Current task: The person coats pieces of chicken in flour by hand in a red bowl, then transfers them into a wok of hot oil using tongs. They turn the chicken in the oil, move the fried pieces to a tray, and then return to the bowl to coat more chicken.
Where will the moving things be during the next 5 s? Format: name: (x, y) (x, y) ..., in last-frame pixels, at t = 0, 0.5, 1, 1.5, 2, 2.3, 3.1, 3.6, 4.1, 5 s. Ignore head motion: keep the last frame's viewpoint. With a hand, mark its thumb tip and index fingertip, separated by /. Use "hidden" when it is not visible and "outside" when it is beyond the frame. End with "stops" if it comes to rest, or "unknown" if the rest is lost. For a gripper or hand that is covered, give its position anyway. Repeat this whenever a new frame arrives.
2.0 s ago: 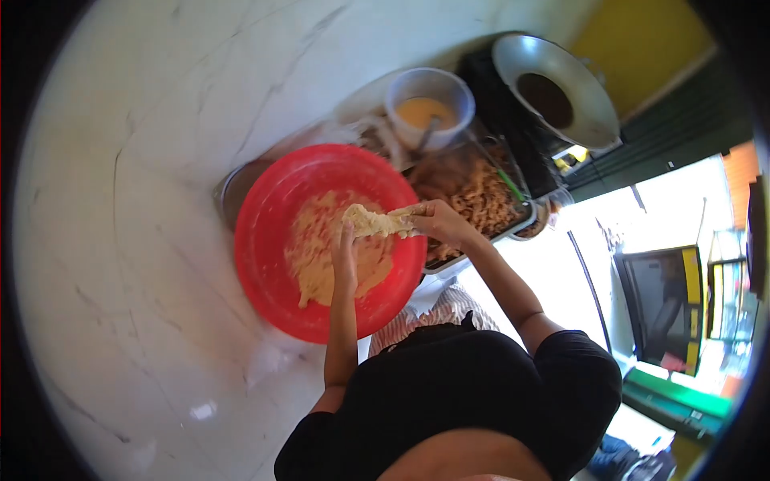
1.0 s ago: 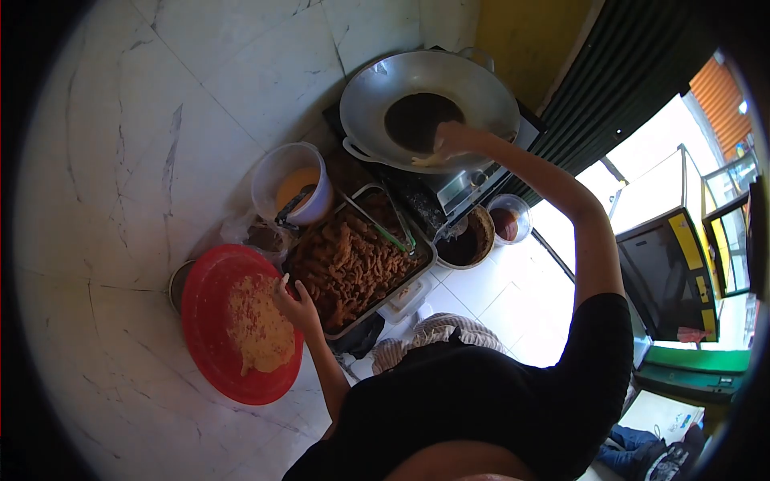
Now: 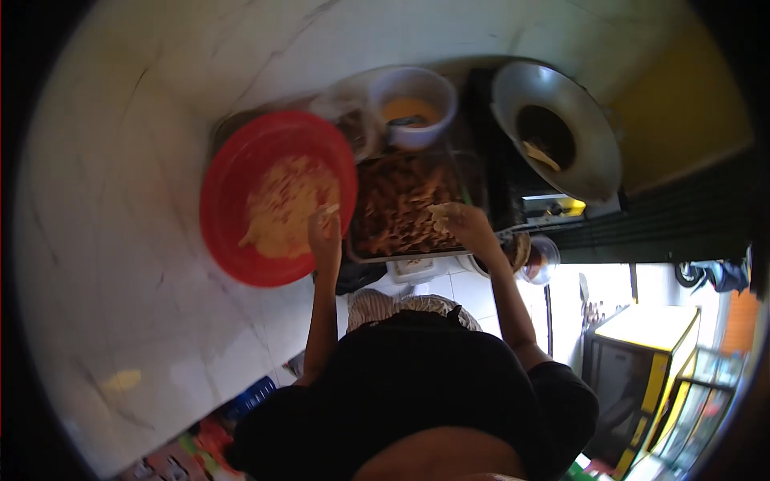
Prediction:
flour-coated chicken piece: (259, 232) (259, 232) (246, 212) (286, 232) (278, 225) (273, 200) (282, 206) (276, 211) (259, 204) (250, 212)
left hand: (335, 216)/(333, 209) (218, 254)/(214, 247) (223, 247)/(220, 239) (228, 246)/(223, 239) (263, 230)/(264, 226) (272, 218)/(282, 217) (283, 220)/(291, 219) (272, 212)/(282, 207) (241, 193)/(253, 185) (223, 193)/(246, 183)
right hand: (443, 223)/(435, 211) (271, 222)/(264, 220) (244, 212)/(240, 209) (282, 243)/(282, 241) (271, 230)/(273, 226) (268, 191)/(268, 187) (285, 207)/(280, 203) (277, 204)/(273, 198) (279, 218)/(275, 217) (277, 218)/(271, 211)

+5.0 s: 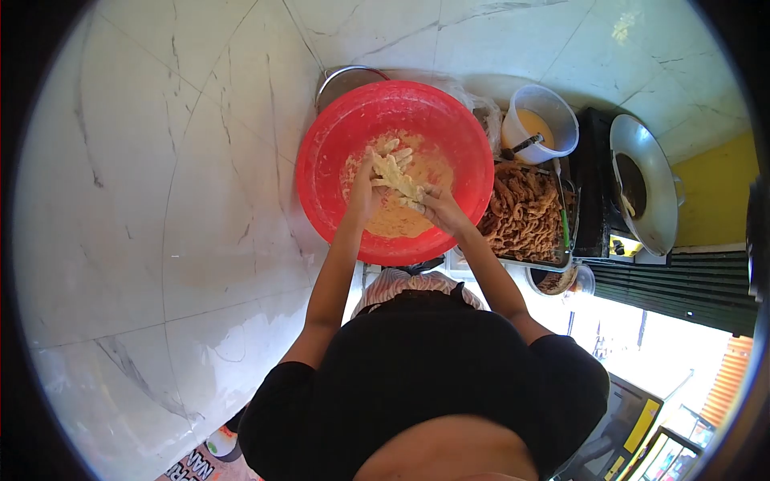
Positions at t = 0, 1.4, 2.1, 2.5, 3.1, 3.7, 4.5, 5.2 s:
flour-coated chicken piece: (397, 179) (552, 176) (624, 205) (640, 212) (623, 207) stops
metal tongs with green handles: (562, 212) (562, 212) (562, 212) (562, 212) (562, 203) (576, 214) (638, 325) (695, 254)
left hand: (372, 148)/(393, 146) (459, 184)/(459, 174) (490, 190)/(468, 179) (496, 190)/(479, 184) (501, 192)/(482, 184) (499, 193)/(480, 178) (557, 312)/(551, 309) (572, 276)/(567, 277)
right hand: (419, 193)/(407, 183) (573, 201)/(571, 190) (636, 219)/(635, 209) (644, 225)/(644, 214) (559, 220)/(584, 216) (567, 229)/(581, 231) (623, 358)/(624, 345) (695, 282)/(700, 260)

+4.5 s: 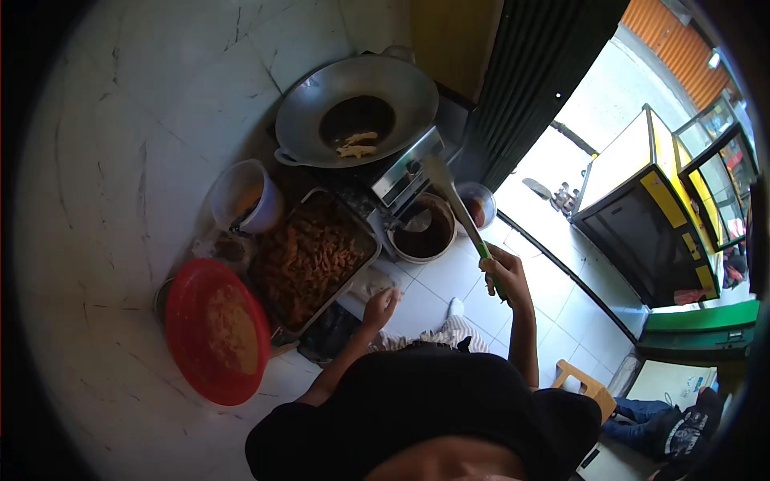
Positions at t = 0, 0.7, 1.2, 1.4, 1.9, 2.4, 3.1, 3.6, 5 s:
metal tongs with green handles: (463, 216) (430, 78) (386, 106) (380, 100) (401, 83) (411, 93) (383, 93) (385, 105) (386, 94)
left hand: (398, 293)/(397, 292) (376, 256)/(381, 256) (338, 240)/(346, 236) (341, 234)/(346, 230) (366, 212)/(354, 217) (368, 208)/(351, 212) stops
right hand: (484, 264)/(481, 245) (472, 91)/(455, 67) (409, 103)/(407, 95) (408, 97)/(409, 90) (431, 77)/(424, 66) (439, 87)/(429, 76) (411, 87)/(405, 78) (414, 97)/(410, 91) (411, 88)/(410, 80)

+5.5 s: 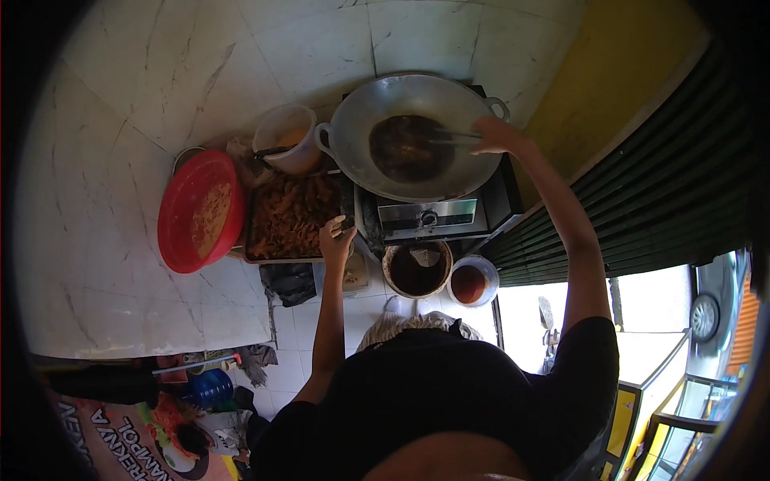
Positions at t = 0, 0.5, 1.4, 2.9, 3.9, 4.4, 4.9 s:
metal tongs with green handles: (450, 137) (441, 149) (443, 152) (454, 162) (437, 158) (446, 155) (444, 148)
right hand: (475, 149)/(478, 136) (469, 162)/(471, 150) (469, 163)/(474, 149) (474, 164)/(477, 165) (460, 177)/(457, 164) (471, 165)/(473, 153) (477, 160)/(481, 152)

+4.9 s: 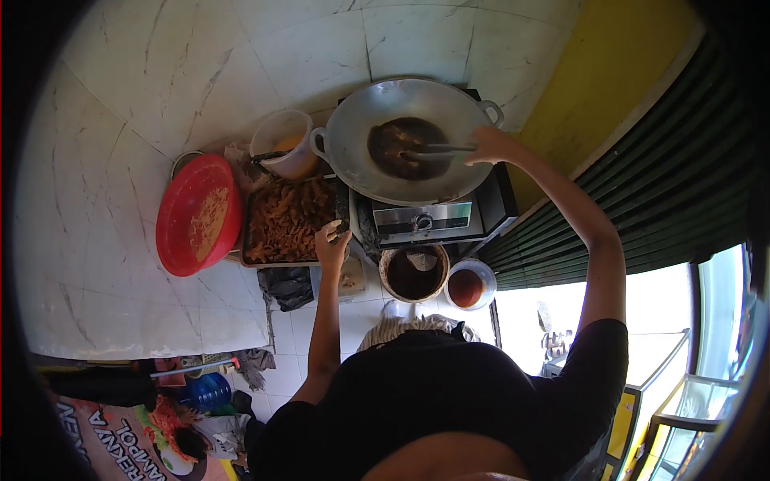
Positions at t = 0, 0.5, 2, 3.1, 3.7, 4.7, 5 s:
metal tongs with green handles: (438, 152) (443, 144) (470, 138) (440, 148) (424, 155) (436, 157) (426, 147)
right hand: (470, 163)/(475, 155) (469, 164)/(465, 146) (479, 141)/(492, 144) (456, 163)/(474, 162) (440, 170)/(454, 166) (453, 165)/(466, 158) (441, 161)/(454, 155)

